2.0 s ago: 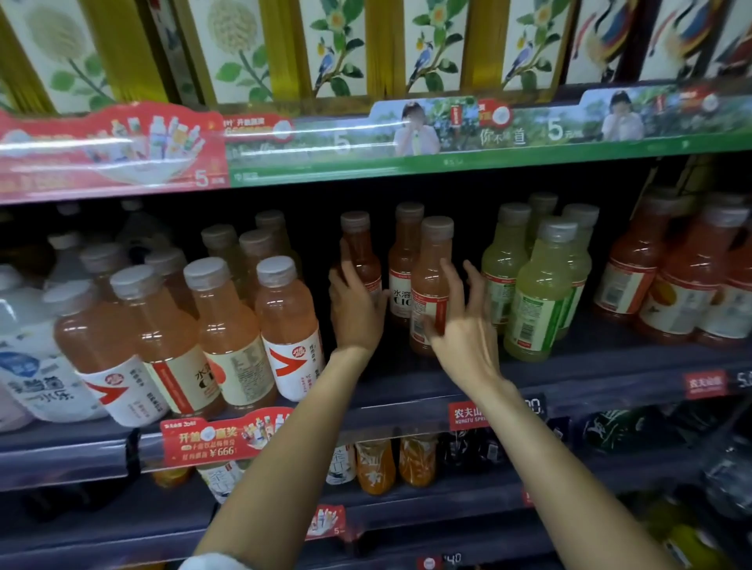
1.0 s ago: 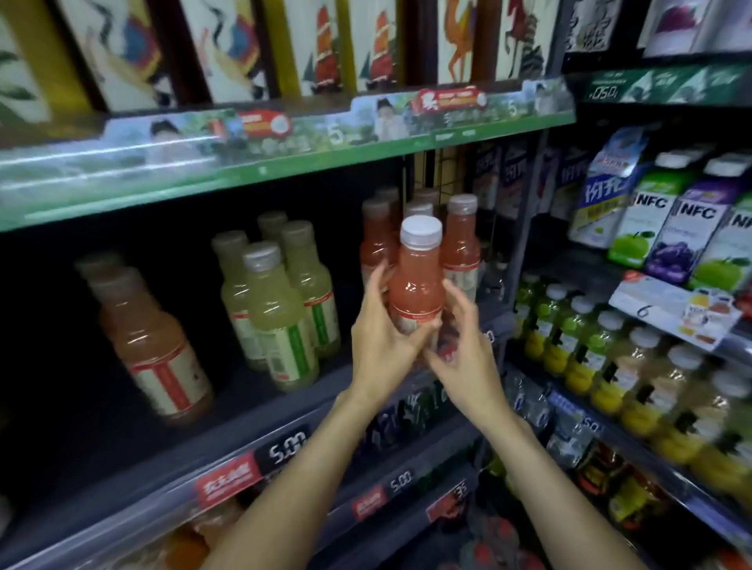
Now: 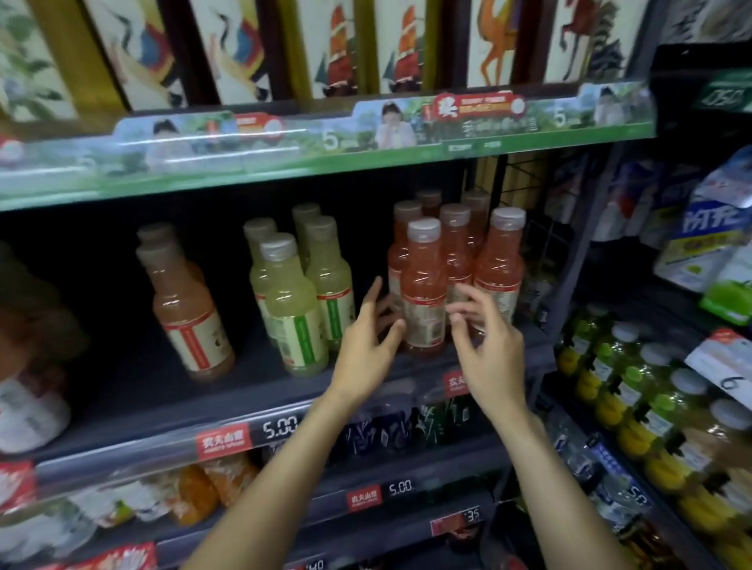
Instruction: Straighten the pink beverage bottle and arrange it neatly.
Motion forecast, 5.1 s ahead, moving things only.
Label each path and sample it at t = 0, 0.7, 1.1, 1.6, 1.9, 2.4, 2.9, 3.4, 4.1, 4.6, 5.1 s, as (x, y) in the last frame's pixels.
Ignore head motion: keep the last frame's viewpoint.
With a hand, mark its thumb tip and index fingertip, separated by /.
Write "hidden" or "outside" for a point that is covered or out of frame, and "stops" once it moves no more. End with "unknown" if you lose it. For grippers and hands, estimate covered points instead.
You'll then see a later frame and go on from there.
pink bottle with white V label: (18, 394) (18, 394) (12, 372) (90, 313) (81, 304) stops
pink C100 bottle: outside outside outside outside outside (108, 328) (118, 316) (116, 306) stops
pink C100 bottle: outside outside outside outside outside outside outside outside (152, 331) (133, 333) (133, 333)
left hand: (406, 317)/(379, 274) outside outside outside outside (131, 339)/(82, 296) (119, 349)/(78, 306) (42, 344)/outside (13, 363)/(24, 341) outside outside
right hand: (455, 312)/(456, 286) (17, 408)/(30, 347) outside/(7, 323) (99, 337)/(118, 281) (74, 373)/(82, 330) (170, 356)/(181, 290) (181, 366)/(188, 312) (42, 386)/(33, 327) (156, 382)/(191, 334) outside outside

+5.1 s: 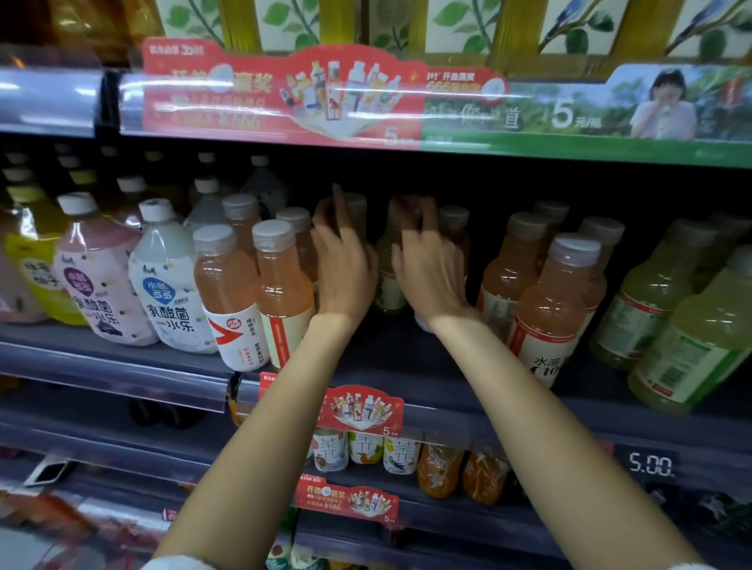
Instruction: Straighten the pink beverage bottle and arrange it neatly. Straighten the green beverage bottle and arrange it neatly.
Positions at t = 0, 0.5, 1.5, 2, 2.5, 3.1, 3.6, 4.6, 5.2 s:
green C100 bottle: (355, 247) (362, 288) (661, 366) (698, 325) (690, 331) (715, 349) (675, 362) stops
green C100 bottle: (394, 256) (417, 299) outside outside outside outside outside stops
pink C100 bottle: (284, 294) (284, 294) (284, 294) (284, 294) (284, 294) (284, 294) (284, 294) (384, 301) (485, 305)
left hand: (364, 246)/(331, 192) (385, 267)/(348, 214) (615, 403)/(561, 297) (689, 357)/(615, 299) (699, 361)/(617, 301) (728, 385)/(634, 323) (475, 390)/(475, 356) (249, 324)/(196, 293) (459, 346)/(459, 292)
right hand: (399, 247)/(397, 203) (412, 282)/(445, 239) (615, 420)/outside (743, 384)/outside outside outside (546, 397)/(531, 375) (359, 333)/(413, 279) (495, 344)/(507, 309)

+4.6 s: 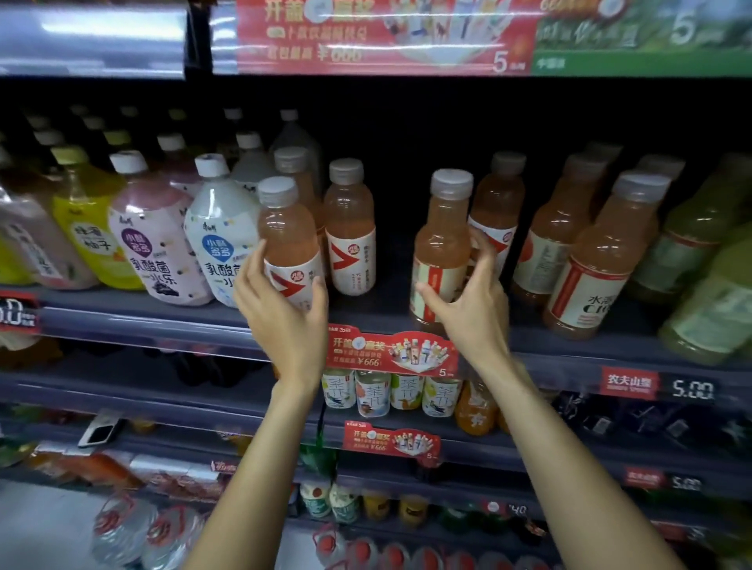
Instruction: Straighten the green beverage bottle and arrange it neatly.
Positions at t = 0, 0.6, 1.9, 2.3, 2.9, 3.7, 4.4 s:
pink bottle with white V label: (497, 212) (497, 212) (465, 219) (394, 254) (358, 259) (334, 271) (323, 282)
pink C100 bottle: (441, 249) (543, 248) stops
pink bottle with white V label: (349, 228) (349, 228) (349, 228) (349, 228) (349, 228) (423, 233) (438, 220)
left hand: (314, 276)/(262, 247) (514, 290)/(514, 237) (320, 253)/(266, 212) (318, 247)/(261, 208) (367, 217)/(342, 182) (329, 223)/(308, 203) (304, 253)/(273, 226)
right hand: (419, 281)/(471, 225) (553, 285)/(567, 250) (447, 224)/(451, 189) (372, 257)/(411, 204) (393, 201)/(375, 185) (417, 179)/(431, 161) (330, 198)/(298, 144)

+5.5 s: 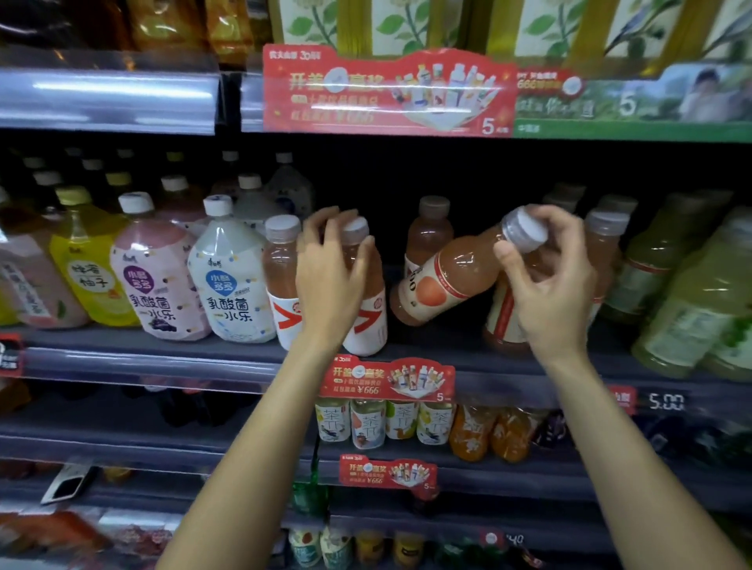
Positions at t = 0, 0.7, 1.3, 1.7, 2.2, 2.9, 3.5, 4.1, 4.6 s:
pink bottle with white V label: (364, 291) (364, 284) (364, 284) (364, 284) (364, 284) (375, 282) (390, 282) (392, 282) (329, 282)
pink C100 bottle: (597, 264) (597, 264) (586, 283) (576, 282) stops
pink C100 bottle: (511, 308) (511, 308) (536, 275) (528, 275) (520, 275) stops
pink bottle with white V label: (286, 282) (286, 282) (286, 282) (286, 282) (286, 282) (311, 278) (333, 255) (327, 258) (320, 234)
pink C100 bottle: (464, 270) (487, 281) (489, 242) stops
left hand: (364, 239)/(350, 215) (519, 309)/(467, 262) (532, 282)/(493, 255) (535, 300)/(493, 255) (458, 316)/(445, 285) (332, 305)/(278, 267) (351, 280)/(309, 230) (332, 285)/(297, 240) (333, 346)/(299, 287)
right hand: (500, 241)/(525, 214) (559, 261)/(591, 229) (571, 302)/(622, 258) (546, 301)/(601, 246) (558, 315)/(573, 282) (354, 305)/(399, 242) (371, 307)/(422, 242) (378, 317)/(415, 258) (310, 320)/(353, 267)

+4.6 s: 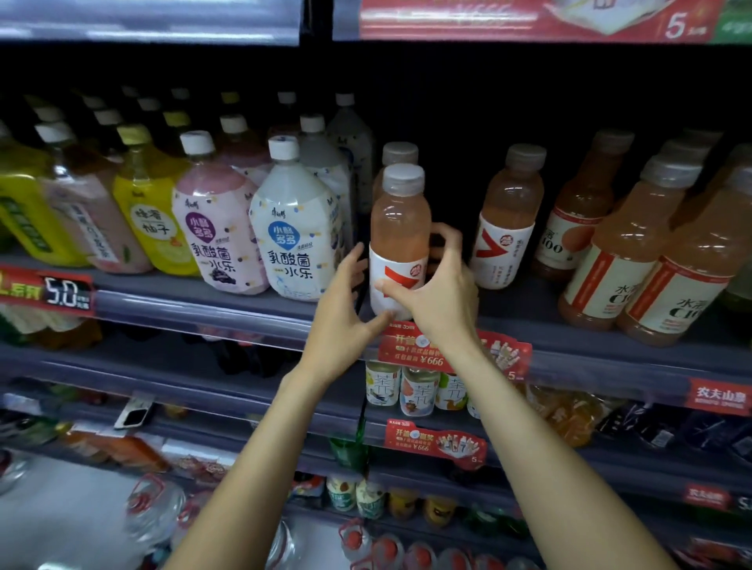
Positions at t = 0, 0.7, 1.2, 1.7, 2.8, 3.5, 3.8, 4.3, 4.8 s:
pink C100 bottle: (623, 244) (623, 244) (623, 244) (623, 244) (623, 244) (623, 244) (623, 244) (626, 244) (565, 250)
pink bottle with white V label: (390, 182) (390, 182) (410, 194) stops
pink bottle with white V label: (508, 217) (508, 217) (508, 217) (508, 218) (461, 250) stops
left hand: (397, 311)/(363, 245) (394, 298)/(352, 239) (395, 298)/(354, 238) (410, 279)/(352, 222) (402, 295)/(350, 223) (399, 296)/(348, 226) (446, 309)/(425, 261) (653, 289)/(588, 224) (582, 287)/(529, 222)
right hand: (375, 282)/(426, 225) (412, 194)/(430, 158) (414, 192)/(421, 165) (505, 239)/(544, 184) (446, 287)/(495, 201) (448, 288)/(506, 201) (531, 290)/(556, 235) (740, 301)/(728, 273) (645, 281)/(659, 235)

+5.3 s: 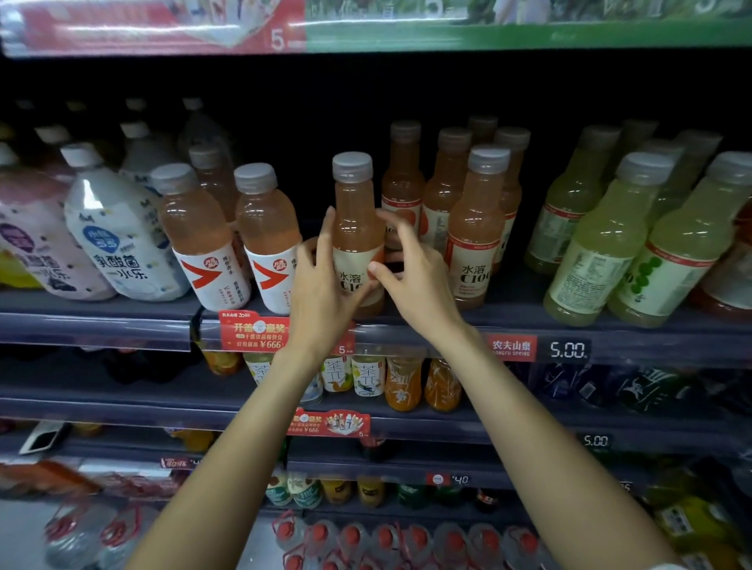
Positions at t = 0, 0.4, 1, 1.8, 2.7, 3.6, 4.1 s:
pink C100 bottle: (477, 227) (477, 227) (477, 227) (477, 227) (477, 227) (411, 224) (409, 230)
pink C100 bottle: (402, 186) (402, 186) (390, 199) (370, 197) (364, 192) stops
right hand: (371, 263)/(378, 207) (411, 238)/(401, 201) (397, 170)/(387, 131) (366, 197)/(386, 142) (418, 219)/(418, 194) (398, 257)/(434, 198) (408, 278)/(427, 208)

